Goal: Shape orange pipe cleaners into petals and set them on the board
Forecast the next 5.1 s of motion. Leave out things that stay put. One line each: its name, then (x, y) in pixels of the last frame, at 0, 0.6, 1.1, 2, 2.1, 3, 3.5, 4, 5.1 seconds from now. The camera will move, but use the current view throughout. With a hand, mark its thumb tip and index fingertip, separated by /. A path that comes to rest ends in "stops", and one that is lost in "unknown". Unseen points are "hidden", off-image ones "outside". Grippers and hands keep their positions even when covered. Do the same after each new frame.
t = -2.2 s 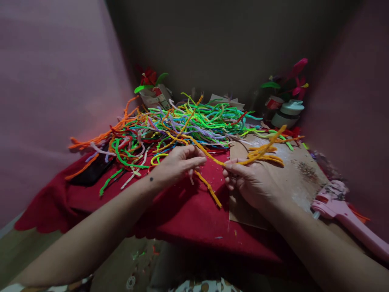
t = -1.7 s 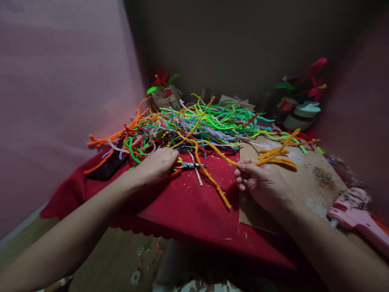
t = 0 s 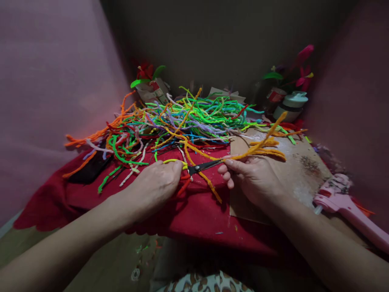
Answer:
scissors with red and yellow handles: (190, 170) (189, 169) (189, 170) (169, 164) (160, 160) stops
orange pipe cleaner: (232, 160) (231, 160) (230, 160) (232, 154) (231, 153) (231, 152) (222, 143) (224, 137) (221, 147)
left hand: (173, 174)/(173, 181) (173, 173)/(173, 182) (173, 176)/(173, 183) (169, 162)/(168, 161) (189, 163)/(191, 162) (238, 150)/(236, 150) (231, 141)/(229, 145) (233, 143)/(225, 154) (226, 138)/(217, 148)
right hand: (224, 160)/(224, 166) (225, 162)/(226, 168) (224, 163)/(226, 169) (229, 157)/(228, 159) (229, 156)/(228, 158) (228, 152)/(224, 162) (229, 153)/(221, 164) (228, 156)/(224, 167) (218, 164)/(224, 173)

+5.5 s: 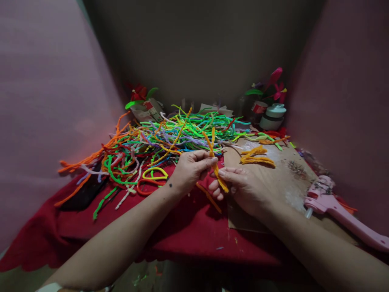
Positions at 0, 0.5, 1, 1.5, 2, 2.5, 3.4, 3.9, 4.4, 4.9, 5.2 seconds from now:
orange pipe cleaner: (215, 166) (217, 167) (221, 165) (225, 170) (225, 173) (229, 158) (219, 171) (218, 174) (219, 173) (222, 175) (223, 175)
left hand: (220, 159)/(213, 168) (221, 162)/(217, 170) (217, 169)/(221, 171) (215, 180)/(210, 185) (219, 166)/(215, 167) (229, 167)/(220, 175) (216, 172)/(210, 176) (213, 163)/(212, 170) (216, 165)/(213, 170) (222, 162)/(221, 168) (222, 164)/(221, 167)
right hand: (218, 173)/(216, 179) (218, 176)/(216, 178) (221, 173)/(220, 176) (220, 182)/(220, 190) (226, 174)/(221, 179) (228, 175)/(222, 179) (226, 170)/(215, 159) (217, 172)/(215, 180) (218, 180)/(218, 188) (220, 172)/(218, 180) (217, 179)/(217, 183)

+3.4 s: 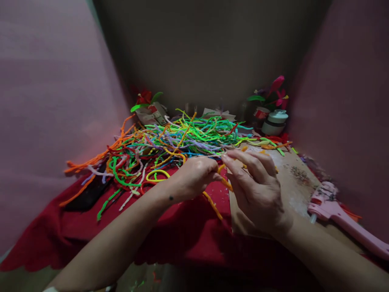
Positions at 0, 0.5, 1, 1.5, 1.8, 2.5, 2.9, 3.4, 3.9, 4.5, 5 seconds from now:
orange pipe cleaner: (223, 174) (222, 177) (223, 177) (226, 179) (227, 179) (232, 173) (233, 173) (237, 173) (229, 173) (226, 176) (226, 175)
left hand: (220, 175)/(214, 180) (217, 167)/(217, 174) (220, 169)/(217, 174) (227, 166)/(225, 171) (226, 167)/(225, 170) (237, 184)/(232, 187) (232, 185)/(226, 189) (232, 193)/(244, 189) (224, 174)/(223, 177) (216, 182)/(216, 187) (222, 190)/(222, 191)
right hand: (231, 174)/(220, 163) (222, 175)/(220, 184) (222, 183)/(222, 191) (225, 176)/(222, 183) (221, 183)/(221, 187) (227, 172)/(225, 170) (229, 170)/(228, 169) (231, 169)/(233, 167) (228, 179)/(227, 176) (224, 181)/(226, 186) (226, 185)/(227, 190)

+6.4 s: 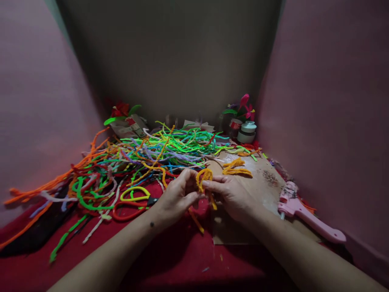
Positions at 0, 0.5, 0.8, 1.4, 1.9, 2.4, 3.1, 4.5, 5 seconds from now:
orange pipe cleaner: (205, 182) (206, 185) (207, 182) (208, 181) (208, 183) (209, 183) (203, 176) (206, 185) (210, 188)
left hand: (208, 194)/(202, 183) (210, 201)/(203, 188) (204, 192)/(200, 191) (204, 192)/(201, 196) (202, 200)/(200, 203) (208, 192)/(203, 195) (198, 185)/(197, 186) (204, 190)/(207, 189) (202, 194)/(201, 196)
right hand: (204, 184)/(204, 189) (203, 189)/(200, 187) (205, 185)/(205, 183) (204, 184)/(204, 182) (205, 185)/(205, 184) (205, 184)/(205, 183) (205, 185)/(205, 184) (209, 176)/(207, 177) (210, 172)/(208, 182)

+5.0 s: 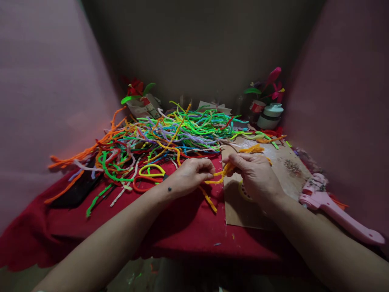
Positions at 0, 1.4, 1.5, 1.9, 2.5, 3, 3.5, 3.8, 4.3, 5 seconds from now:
orange pipe cleaner: (224, 171) (222, 162) (222, 163) (229, 158) (230, 156) (213, 165) (215, 168) (214, 165) (213, 175) (212, 167)
left hand: (215, 176)/(214, 178) (220, 176)/(215, 179) (220, 175)/(213, 178) (220, 173)/(221, 175) (222, 175)/(221, 176) (221, 169)/(220, 169) (214, 170)/(208, 179) (217, 170)/(215, 175) (217, 161)/(215, 166) (213, 154)/(211, 161)
right hand: (227, 154)/(224, 164) (218, 168)/(220, 175) (218, 167)/(221, 174) (225, 159)/(228, 163) (226, 157)/(227, 164) (216, 172)/(216, 182) (218, 176)/(215, 184) (218, 176)/(213, 182) (211, 177)/(211, 182) (211, 168)/(212, 176)

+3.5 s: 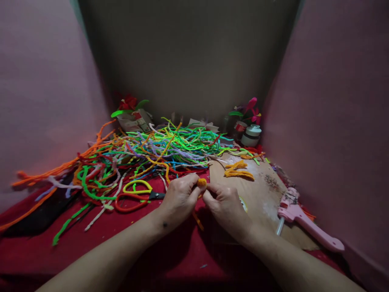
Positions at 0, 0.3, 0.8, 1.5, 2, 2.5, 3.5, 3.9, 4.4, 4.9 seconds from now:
orange pipe cleaner: (202, 185) (201, 182) (200, 192) (199, 185) (203, 183) (202, 190) (203, 184) (202, 187) (202, 187) (208, 179)
left hand: (201, 187)/(196, 196) (204, 187)/(202, 192) (204, 178)/(202, 184) (201, 172)/(198, 178) (206, 174)/(206, 176) (203, 177)/(203, 182) (206, 182)/(198, 189) (204, 181)/(204, 180) (200, 171)/(196, 177) (205, 187)/(199, 195)
right hand: (205, 193)/(202, 201) (205, 193)/(200, 199) (198, 194)/(198, 199) (198, 185)/(199, 193) (199, 189)/(205, 198) (199, 190)/(199, 198) (199, 190)/(203, 198) (198, 190)/(201, 200) (199, 188)/(201, 198) (204, 181)/(210, 188)

